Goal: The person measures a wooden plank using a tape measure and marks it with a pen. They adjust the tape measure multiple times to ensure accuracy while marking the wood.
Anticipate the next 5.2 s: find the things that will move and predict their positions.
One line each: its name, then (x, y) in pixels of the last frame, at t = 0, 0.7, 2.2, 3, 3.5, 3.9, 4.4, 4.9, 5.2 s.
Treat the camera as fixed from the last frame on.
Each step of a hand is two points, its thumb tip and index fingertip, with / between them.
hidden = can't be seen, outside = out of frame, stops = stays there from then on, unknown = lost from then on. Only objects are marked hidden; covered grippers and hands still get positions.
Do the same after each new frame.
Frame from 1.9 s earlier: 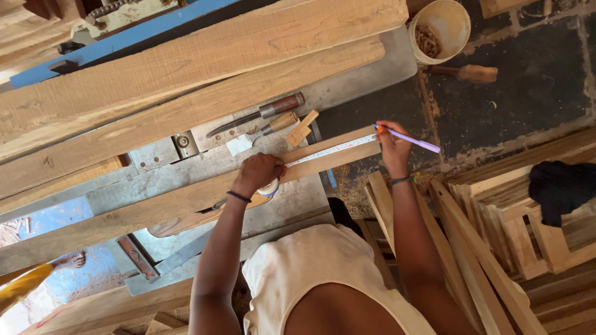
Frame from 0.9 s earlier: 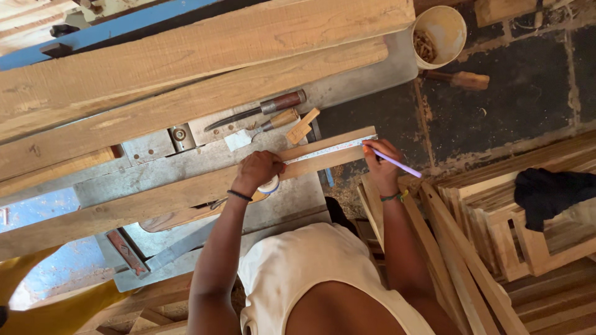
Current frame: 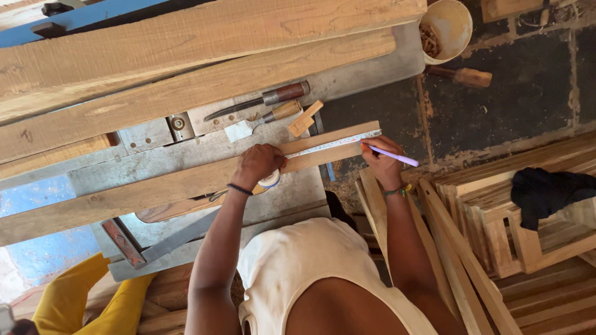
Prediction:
white and blue tape measure: (270, 179) (270, 179) (248, 182) stops
purple pen: (392, 154) (407, 158) (360, 193) (298, 199) (292, 196) (293, 195) (299, 192) stops
left hand: (285, 159)/(281, 163) (286, 160)/(283, 165) (263, 169)/(262, 174) (264, 170)/(261, 173) (264, 171)/(263, 172) (266, 171)/(263, 171) (265, 171)/(262, 171) (267, 166)/(261, 171) (262, 164)/(258, 171)
right hand: (364, 145)/(363, 139) (379, 143)/(377, 135) (359, 168)/(357, 161) (294, 186)/(305, 166) (288, 184)/(298, 163) (290, 184)/(301, 164) (295, 181)/(308, 161) stops

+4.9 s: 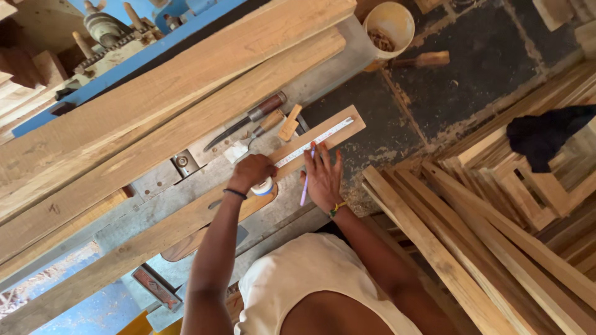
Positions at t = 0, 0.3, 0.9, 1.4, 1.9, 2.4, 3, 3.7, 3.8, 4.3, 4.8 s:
white and blue tape measure: (263, 186) (259, 185) (257, 188) (259, 188) (260, 188) (257, 189) (261, 188) (264, 187) (266, 187) (265, 199) (201, 234)
purple pen: (307, 178) (309, 178) (314, 178) (317, 179) (317, 177) (320, 176) (323, 176) (326, 176) (328, 175) (318, 190) (321, 188)
left hand: (275, 170)/(271, 176) (270, 168)/(269, 176) (267, 176)/(263, 185) (271, 177)/(269, 182) (272, 173)/(270, 181) (269, 176)/(268, 183) (274, 175)/(271, 182) (275, 175)/(274, 182) (277, 174)/(275, 182) (282, 185)/(276, 187) (217, 216)/(215, 216)
right hand: (303, 171)/(308, 150) (305, 173)/(308, 150) (310, 175)/(310, 151) (315, 174)/(315, 160) (314, 175)/(313, 160) (314, 173)/(317, 165) (317, 173)/(319, 163) (320, 170)/(329, 170) (322, 171)/(330, 169) (315, 186)/(320, 179) (313, 182)/(319, 177)

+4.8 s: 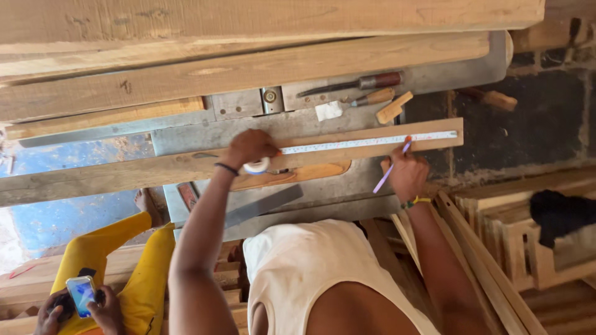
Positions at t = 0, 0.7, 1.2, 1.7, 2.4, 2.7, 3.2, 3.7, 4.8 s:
white and blue tape measure: (256, 165) (149, 183) (133, 178) (102, 178) (108, 169) (111, 167) (118, 174) (127, 177) (146, 166)
purple pen: (392, 167) (401, 148) (405, 143) (416, 133) (405, 136) (406, 139) (414, 138) (420, 138) (425, 141)
left hand: (278, 154)/(273, 153) (165, 166)/(157, 165) (146, 159)/(131, 162) (115, 158)/(99, 160) (116, 152)/(101, 156) (121, 149)/(101, 156) (132, 157)/(119, 158) (138, 160)/(131, 157) (163, 156)/(149, 149)
right hand: (387, 159)/(395, 157) (393, 139)/(407, 120) (396, 130)/(408, 120) (406, 120)/(416, 121) (393, 118)/(403, 119) (393, 122)/(404, 124) (406, 120)/(413, 122) (413, 121)/(421, 121) (424, 120)/(426, 127)

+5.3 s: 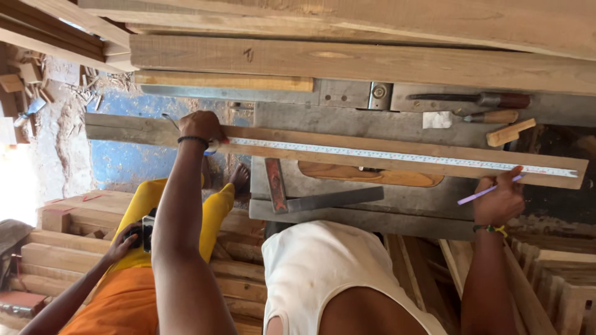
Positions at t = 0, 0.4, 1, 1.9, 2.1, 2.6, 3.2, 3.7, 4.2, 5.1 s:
white and blue tape measure: (212, 144) (214, 143) (215, 146) (216, 147) (216, 147) (219, 148) (225, 147) stops
purple pen: (487, 191) (490, 190) (487, 191) (489, 197) (489, 199) (404, 176) (347, 165) (331, 166) (299, 169) (292, 166)
right hand: (500, 176)/(520, 163) (507, 178)/(527, 165) (503, 171)/(500, 173) (500, 180)/(510, 176) (497, 184)/(500, 187) (403, 171)/(384, 143) (322, 150)/(321, 144) (304, 154)/(306, 147) (275, 162)/(273, 156) (271, 159)/(271, 155)

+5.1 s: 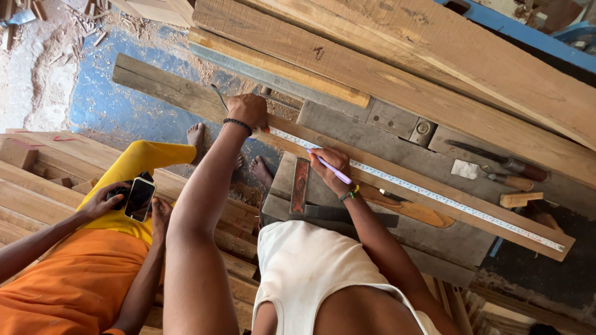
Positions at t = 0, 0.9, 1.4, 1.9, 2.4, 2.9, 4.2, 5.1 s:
purple pen: (330, 167) (331, 167) (332, 167) (331, 167) (332, 167) (332, 169) (344, 170) (345, 172)
right hand: (311, 154)/(312, 151) (311, 155)/(312, 151) (312, 154)/(313, 151) (313, 154)/(314, 150) (312, 154)/(314, 152) (313, 155)/(314, 152) (323, 153)/(322, 152) (325, 158)/(327, 155)

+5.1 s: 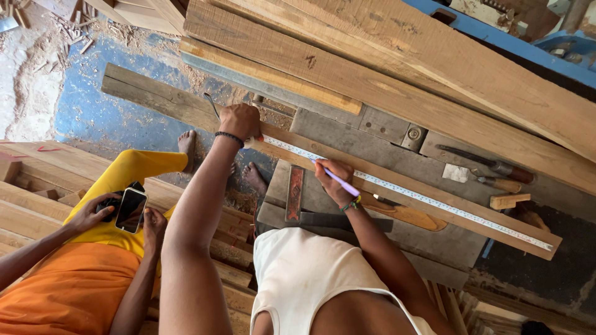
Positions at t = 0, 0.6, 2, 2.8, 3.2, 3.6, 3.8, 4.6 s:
purple pen: (337, 178) (334, 179) (334, 176) (334, 176) (333, 175) (338, 173) (348, 170) hidden
right hand: (317, 164)/(318, 161) (314, 164)/(316, 163) (313, 163)/(316, 163) (313, 164)/(316, 164) (314, 163)/(316, 163) (317, 161)/(319, 163) (326, 156)/(323, 156) (475, 314)/(447, 286)

